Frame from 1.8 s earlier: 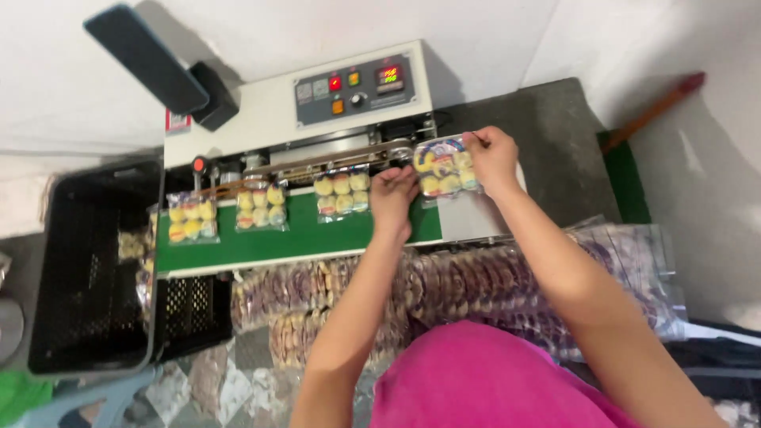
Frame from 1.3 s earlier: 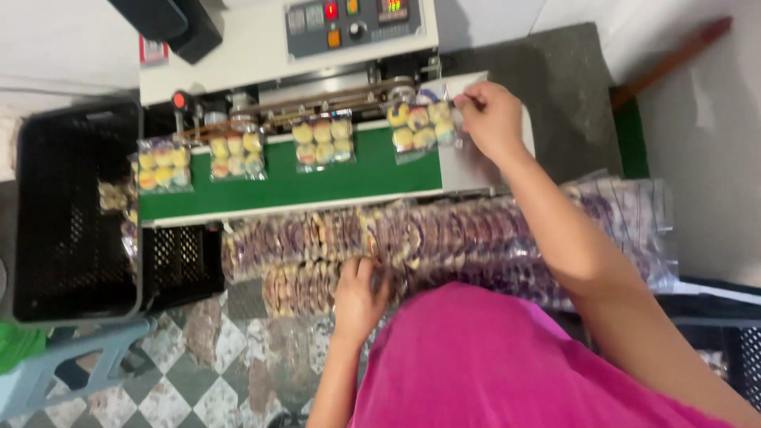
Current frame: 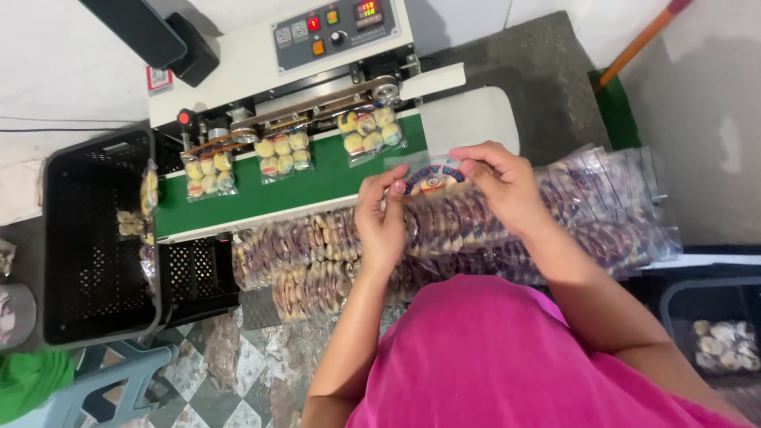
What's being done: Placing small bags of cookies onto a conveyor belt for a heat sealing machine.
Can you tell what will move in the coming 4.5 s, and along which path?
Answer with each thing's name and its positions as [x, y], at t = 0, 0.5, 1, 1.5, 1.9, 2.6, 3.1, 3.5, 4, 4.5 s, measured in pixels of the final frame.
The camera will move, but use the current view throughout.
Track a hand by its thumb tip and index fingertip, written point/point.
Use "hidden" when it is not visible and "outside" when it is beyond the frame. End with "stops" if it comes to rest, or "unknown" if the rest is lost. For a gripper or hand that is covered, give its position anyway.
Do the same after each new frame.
clear bag of yellow cookies: [434, 181] [434, 119] [399, 106] [230, 126] stops
clear bag of yellow cookies: hidden hidden hidden hidden [425, 231] [418, 141] [428, 98] [404, 103] [306, 116] [306, 116]
clear bag of yellow cookies: hidden hidden hidden hidden hidden hidden hidden [379, 223] [376, 227] [422, 180]
left hand: [398, 180]/[401, 167] [408, 114]/[398, 118] [371, 229]/[372, 217] [386, 251]/[380, 251] [417, 213]/[384, 197] [387, 150]/[393, 138] [406, 100]/[394, 107] [378, 167]/[387, 164] [378, 201]/[375, 199] [388, 174]/[393, 157]
right hand: [458, 168]/[454, 153] [462, 92]/[464, 96] [426, 78]/[433, 82] [423, 219]/[419, 214] [433, 210]/[435, 196] [454, 135]/[449, 127] [464, 78]/[467, 83] [432, 76]/[440, 78] [440, 188]/[437, 170] [461, 146]/[469, 143]

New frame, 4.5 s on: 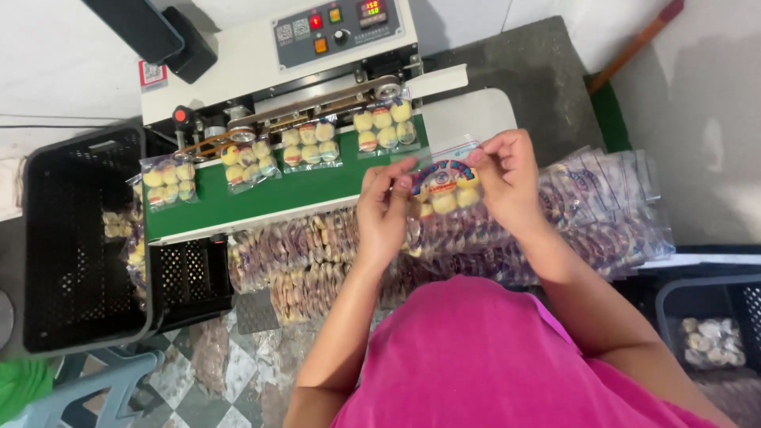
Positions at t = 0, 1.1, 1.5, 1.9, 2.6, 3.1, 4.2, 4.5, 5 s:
clear bag of yellow cookies: [446, 187] [416, 103] [337, 111] stops
clear bag of yellow cookies: hidden [394, 222] [394, 228] [443, 189] [431, 144] [443, 92] [348, 68] stops
clear bag of yellow cookies: hidden hidden hidden [410, 233] [410, 233] [410, 233] [448, 174] [437, 156] [451, 112]
left hand: [404, 179]/[410, 162] [397, 191]/[408, 179] [408, 200]/[403, 195] [405, 166]/[396, 166] [401, 156]/[400, 151] [409, 107]/[397, 107] [413, 148]/[398, 150] [406, 159]/[404, 142] [411, 107]/[397, 115]
right hand: [477, 152]/[485, 149] [444, 77]/[453, 81] [460, 121]/[458, 126] [466, 170]/[467, 168] [454, 142]/[451, 133] [471, 73]/[471, 78] [473, 142]/[487, 146] [459, 153]/[461, 133] [474, 87]/[475, 92]

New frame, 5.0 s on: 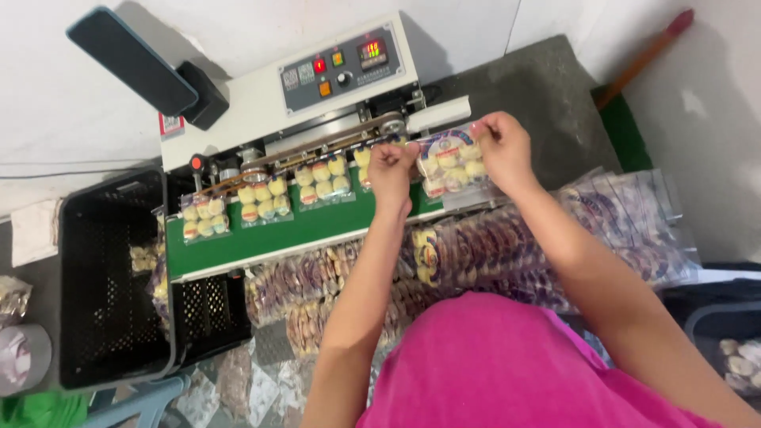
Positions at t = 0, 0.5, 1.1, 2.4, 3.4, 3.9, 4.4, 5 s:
clear bag of yellow cookies: [452, 163] [430, 138] [335, 166] stops
clear bag of yellow cookies: [426, 256] [426, 256] [430, 263] [435, 209] [428, 165] [445, 147] [411, 149] [343, 167]
clear bag of yellow cookies: hidden hidden hidden [433, 253] [433, 253] [433, 253] [437, 248] [463, 236]
left hand: [415, 149]/[401, 158] [437, 230]/[446, 217] [445, 245]/[442, 234] [401, 204]/[401, 190] [404, 172]/[401, 164] [408, 138]/[398, 148] [443, 231]/[450, 218] [430, 204]/[426, 204]
right hand: [476, 126]/[477, 131] [452, 107]/[455, 110] [492, 178]/[488, 182] [458, 206]/[460, 182] [456, 157]/[451, 146] [464, 110]/[464, 115] [446, 121]/[446, 126] [472, 240]/[477, 210]

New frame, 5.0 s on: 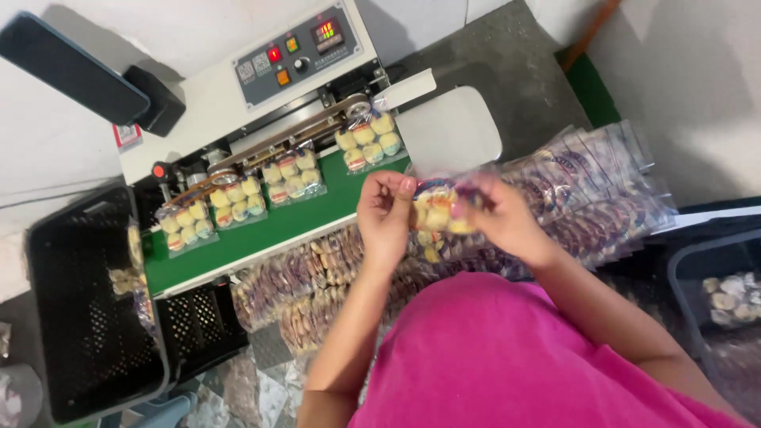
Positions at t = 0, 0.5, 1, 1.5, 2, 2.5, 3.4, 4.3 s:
clear bag of yellow cookies: [440, 208] [438, 242] [408, 205] [397, 155] [377, 113] [300, 159] stops
clear bag of yellow cookies: hidden hidden [428, 237] [428, 237] [428, 237] [426, 233] [410, 214] [403, 131]
left hand: [404, 181]/[400, 181] [409, 208]/[414, 217] [368, 199]/[370, 193] [386, 164]/[388, 166] [366, 146]/[356, 145] [434, 206]/[435, 189] [357, 189]/[364, 188] [382, 146]/[380, 145]
right hand: [451, 212]/[453, 181] [430, 220]/[436, 207] [432, 177]/[441, 171] [441, 142]/[442, 138] [406, 85]/[411, 88] [429, 127]/[433, 131] [434, 180]/[441, 180] [431, 120]/[434, 120]

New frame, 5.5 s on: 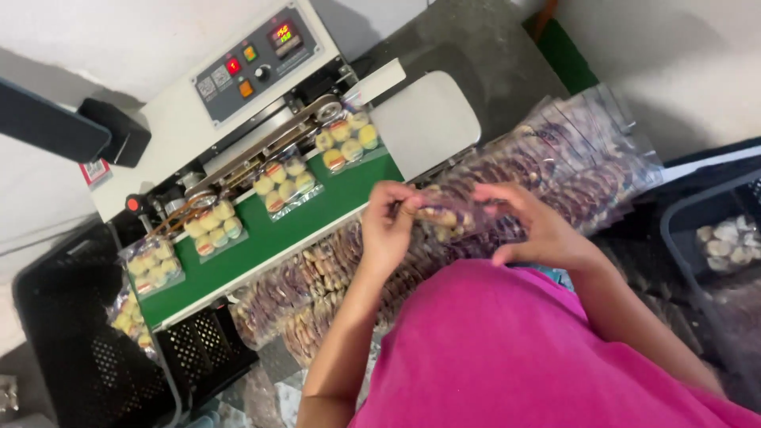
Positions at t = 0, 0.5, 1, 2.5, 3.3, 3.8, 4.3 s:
clear bag of yellow cookies: [442, 214] [407, 196] [389, 144] [233, 197] stops
clear bag of yellow cookies: hidden hidden [436, 209] [455, 196] [423, 176] [398, 118] [360, 117]
left hand: [418, 196]/[411, 197] [360, 191]/[362, 181] [362, 154]/[359, 157] [432, 166]/[408, 171] [397, 184]/[389, 167] [352, 112]/[344, 123] [446, 169]/[451, 156]
right hand: [487, 260]/[481, 189] [416, 162]/[420, 155] [417, 121]/[419, 120] [480, 165]/[482, 163] [447, 165]/[445, 142] [411, 73]/[412, 74] [385, 71]/[389, 74]

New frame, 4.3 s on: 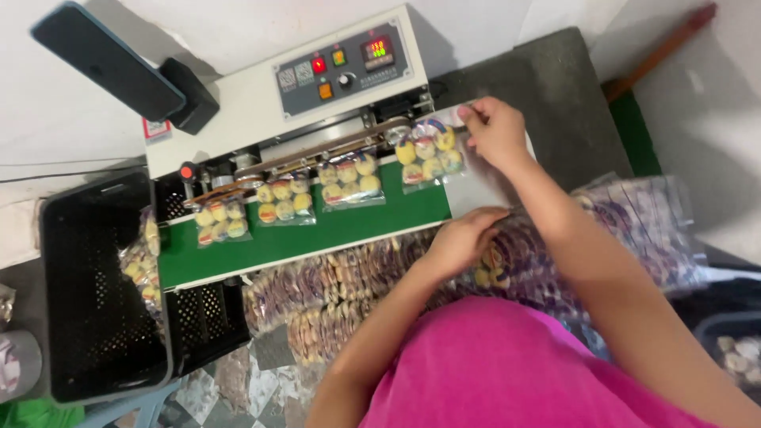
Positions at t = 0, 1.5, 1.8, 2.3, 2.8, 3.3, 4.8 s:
clear bag of yellow cookies: [429, 152] [373, 189] stops
clear bag of yellow cookies: [491, 262] [477, 241] [456, 192] [456, 150] [421, 162] stops
clear bag of yellow cookies: hidden [495, 252] [495, 252] [495, 252] [498, 241] [525, 260] [451, 147]
left hand: [500, 227]/[509, 215] [435, 209]/[430, 204] [425, 196]/[423, 187] [412, 151]/[405, 153] [492, 231]/[499, 223] [542, 243]/[539, 234] [412, 148]/[399, 148]
right hand: [467, 114]/[469, 117] [499, 195]/[508, 192] [477, 179]/[476, 166] [485, 113]/[487, 118] [483, 153]/[484, 156] [549, 313]/[577, 264] [478, 110]/[477, 116]

